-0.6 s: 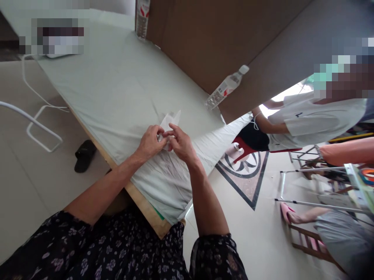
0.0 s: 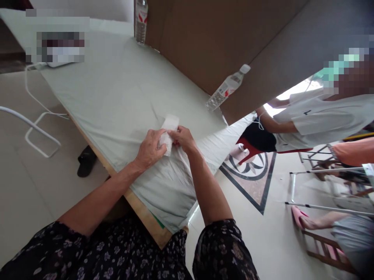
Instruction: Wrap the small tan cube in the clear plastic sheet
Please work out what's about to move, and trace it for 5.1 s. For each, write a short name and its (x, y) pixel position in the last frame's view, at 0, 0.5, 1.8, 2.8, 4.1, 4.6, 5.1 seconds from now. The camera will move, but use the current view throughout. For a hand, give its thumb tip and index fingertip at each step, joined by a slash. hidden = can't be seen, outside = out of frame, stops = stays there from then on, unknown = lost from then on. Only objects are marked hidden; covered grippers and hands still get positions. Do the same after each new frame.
small tan cube with red print: (165, 141) (165, 141) (162, 149) (161, 148) (161, 142) (160, 137) (159, 136)
clear plastic sheet: (169, 131) (167, 129) (163, 145) (163, 144) (162, 142) (160, 137) (160, 136)
left hand: (162, 144)/(165, 131) (161, 144)/(167, 138) (166, 145)/(167, 138) (161, 145)/(162, 128) (157, 149)/(158, 125) (157, 144)/(154, 121) (156, 143)/(155, 121)
right hand: (166, 129)/(171, 131) (167, 128)/(168, 132) (168, 139)/(166, 142) (166, 132)/(166, 137) (158, 154)/(170, 127) (157, 144)/(164, 127) (156, 143)/(163, 126)

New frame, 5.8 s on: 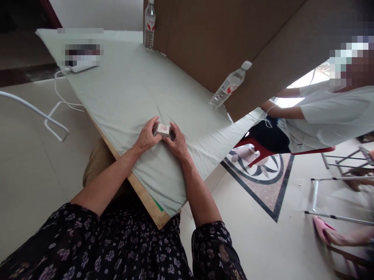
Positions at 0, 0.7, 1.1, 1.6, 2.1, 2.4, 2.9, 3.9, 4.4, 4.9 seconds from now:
small tan cube with red print: (164, 131) (161, 130) (164, 129) (164, 128) (163, 132) (166, 131) (165, 132) (165, 132) (165, 132) (198, 138)
clear plastic sheet: (164, 131) (160, 129) (162, 128) (166, 122) (169, 122) (168, 122) (172, 124) (171, 129) (168, 125) (161, 129)
left hand: (159, 136)/(158, 117) (160, 136)/(160, 118) (163, 135)/(161, 118) (165, 135)/(163, 122) (163, 134)/(160, 120) (162, 134)/(161, 122) (152, 125)/(152, 126) (154, 122)/(155, 126) (152, 127)/(144, 141) (152, 147)/(148, 145)
right hand: (161, 136)/(167, 122) (163, 127)/(161, 129) (168, 118)/(165, 121) (176, 106)/(173, 109) (177, 89)/(175, 95) (182, 87)/(181, 93) (186, 125)/(185, 117) (167, 159)/(162, 158) (163, 136)/(164, 125) (198, 135)/(204, 126)

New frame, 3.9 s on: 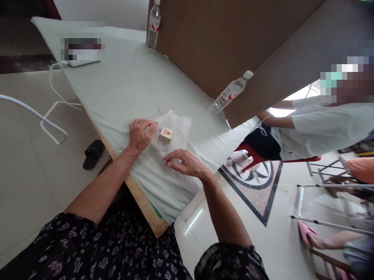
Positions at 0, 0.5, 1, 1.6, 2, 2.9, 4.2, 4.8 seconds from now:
small tan cube with red print: (165, 135) (166, 135) (198, 142) (199, 141) (199, 141) (199, 141) (164, 134) (165, 134)
clear plastic sheet: (174, 133) (172, 129) (164, 133) stops
left hand: (155, 124)/(156, 128) (154, 129)/(144, 143) (151, 150)/(148, 147) (151, 149)/(148, 146) (150, 150)/(148, 145) (150, 149)/(148, 145) (151, 149)/(150, 137) (151, 149)/(152, 135)
right hand: (167, 163)/(162, 163) (163, 138)/(165, 128) (198, 140)/(204, 131) (162, 144)/(163, 137) (162, 144)/(162, 137) (162, 144)/(162, 136) (160, 138)/(165, 126) (160, 139)/(165, 126)

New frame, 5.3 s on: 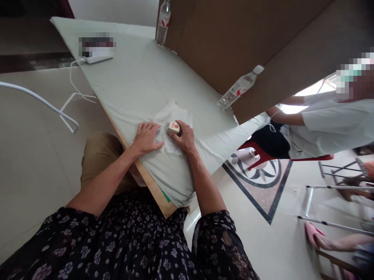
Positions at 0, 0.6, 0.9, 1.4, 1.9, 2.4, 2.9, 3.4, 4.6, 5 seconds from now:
small tan cube with red print: (174, 128) (173, 129) (174, 128) (175, 129) (175, 129) (175, 134) (175, 136) hidden hidden (178, 136)
clear plastic sheet: (172, 124) (172, 124) (172, 124) (172, 124) (175, 118) (175, 121) (176, 123) (174, 122) (181, 120) (183, 128)
left hand: (161, 142)/(161, 128) (161, 142)/(161, 127) (160, 142)/(160, 127) (157, 153)/(165, 142) (171, 134)/(171, 126) (174, 131)/(170, 131) (175, 132)/(169, 133) (159, 129)/(160, 125) (172, 132)/(173, 134) (172, 136)/(173, 137)
right hand: (169, 132)/(173, 121) (171, 133)/(172, 121) (172, 134)/(171, 123) (172, 157)/(174, 143) (182, 128)/(181, 131) (181, 131)/(181, 133) (187, 135)/(182, 133) (169, 138)/(168, 133) (171, 137)/(172, 134) (196, 138)/(198, 135)

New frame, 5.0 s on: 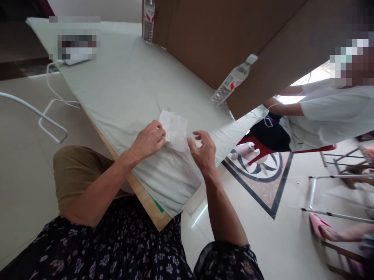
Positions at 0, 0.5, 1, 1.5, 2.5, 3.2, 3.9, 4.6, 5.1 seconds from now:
small tan cube with red print: (169, 137) (170, 137) (169, 138) (168, 136) (169, 134) (163, 142) stops
clear plastic sheet: (174, 128) (173, 128) (170, 125) (167, 125) (168, 121) (165, 140) (163, 136) stops
left hand: (162, 138)/(164, 139) (163, 139)/(167, 138) (164, 140)/(167, 139) (167, 135)/(166, 129) (164, 138)/(170, 134) (163, 140)/(163, 134) (163, 139)/(165, 128) (164, 140)/(163, 121) (164, 141)/(164, 121)
right hand: (188, 138)/(190, 134) (178, 137)/(186, 126) (169, 131)/(173, 122) (170, 138)/(166, 124) (168, 122)/(170, 125) (163, 149)/(163, 134) (169, 132)/(169, 135) (163, 136)/(160, 134) (166, 133)/(161, 135)

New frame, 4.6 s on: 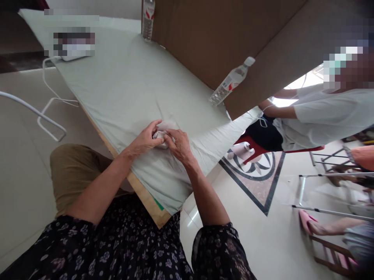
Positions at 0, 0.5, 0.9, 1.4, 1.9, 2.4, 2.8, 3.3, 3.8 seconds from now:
small tan cube with red print: (161, 139) (162, 140) (162, 140) (163, 141) (163, 142) (164, 138) (165, 137) (166, 135) (165, 132)
right hand: (163, 136)/(160, 133) (166, 133)/(161, 134) (167, 133)/(169, 129) (159, 144)/(168, 125) (171, 129)/(171, 123) (167, 129)/(165, 131) (165, 150)/(166, 138) (159, 140)/(166, 126) (159, 141)/(171, 121)

